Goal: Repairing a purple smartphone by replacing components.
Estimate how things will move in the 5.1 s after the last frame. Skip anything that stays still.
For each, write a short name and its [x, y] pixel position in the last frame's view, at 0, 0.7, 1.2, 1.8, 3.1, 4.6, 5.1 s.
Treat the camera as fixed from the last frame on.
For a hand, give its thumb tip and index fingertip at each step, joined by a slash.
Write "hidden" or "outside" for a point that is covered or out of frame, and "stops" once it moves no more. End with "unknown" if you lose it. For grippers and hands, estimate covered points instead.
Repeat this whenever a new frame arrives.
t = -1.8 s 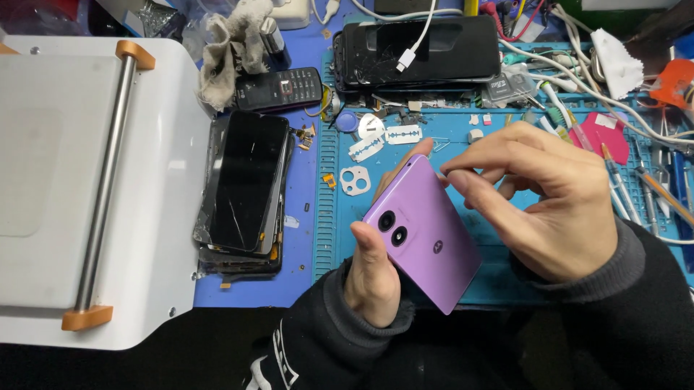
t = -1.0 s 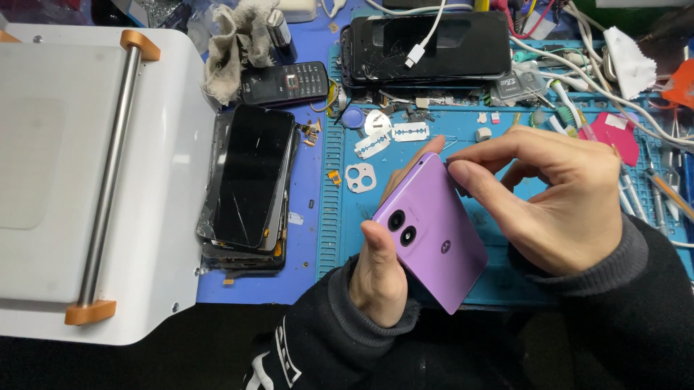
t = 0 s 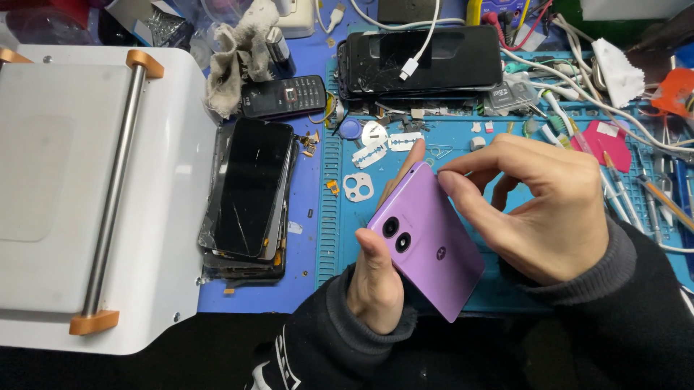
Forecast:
thin metal razor blade: hidden hidden hidden hidden [446, 186] hidden [508, 268]
right hand: [450, 179]/[451, 172] [467, 219]/[467, 215] [481, 251]/[481, 243] [491, 273]/[497, 265] [452, 180]/[450, 171] [501, 273]/[501, 263] [545, 237]/[542, 207]

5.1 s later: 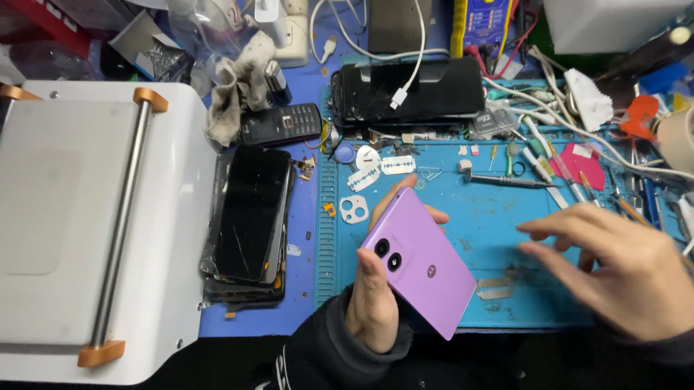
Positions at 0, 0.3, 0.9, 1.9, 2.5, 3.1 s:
purple smartphone: [420, 262] [421, 264] [421, 244] stops
left hand: [357, 253]/[408, 179] [360, 239]/[410, 186] [359, 223]/[417, 183] [361, 222]/[421, 183] [365, 226]/[427, 183] [367, 226]/[427, 185]
right hand: [528, 255]/[523, 227] outside outside outside outside outside

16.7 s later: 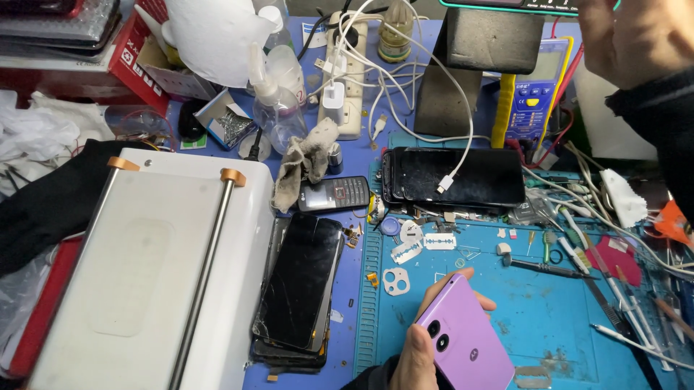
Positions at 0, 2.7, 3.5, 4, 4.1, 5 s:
purple smartphone: [463, 341] [465, 339] [460, 365] [457, 372] [456, 373] [468, 359]
thin metal razor blade: [532, 377] [532, 377] [532, 377] [532, 377] [521, 378] [511, 288]
left hand: [410, 319]/[464, 276] [414, 317]/[464, 272] [401, 345]/[452, 279] [380, 354]/[448, 286] [377, 355]/[446, 284] [388, 378]/[460, 280]

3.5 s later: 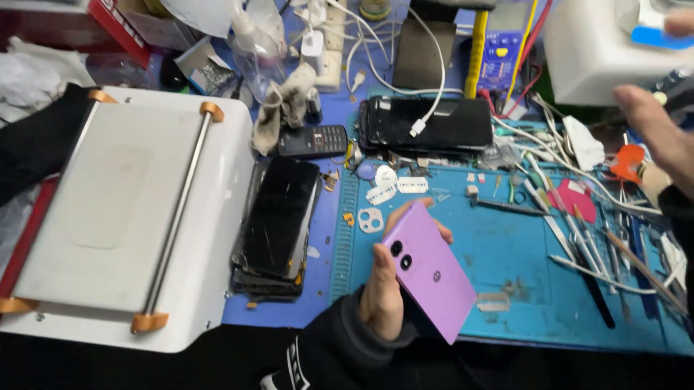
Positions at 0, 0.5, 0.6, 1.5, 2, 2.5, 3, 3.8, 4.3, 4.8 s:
purple smartphone: [428, 271] [426, 280] [425, 280] [435, 261] [444, 260] [444, 256] [445, 260] [452, 264] [455, 272] [454, 272]
thin metal razor blade: [493, 301] [493, 301] [490, 302] [481, 211] [474, 205] [473, 211] [471, 216] [467, 214] hidden hidden
left hand: [372, 246]/[426, 201] [352, 257]/[422, 208] [350, 257]/[421, 205] [357, 268]/[432, 199] [389, 272]/[443, 200] [404, 280]/[448, 195] [407, 284]/[448, 195] [411, 286]/[450, 193] [412, 295]/[454, 197] [414, 295]/[455, 198]
right hand: [619, 101]/[608, 99] [489, 320]/[493, 286] [486, 318]/[492, 290] [492, 214]/[491, 203] [490, 201]/[489, 190] [484, 209]/[489, 194] [483, 211]/[488, 199] [483, 220]/[490, 205] [480, 224]/[483, 210] [480, 225]/[485, 215]

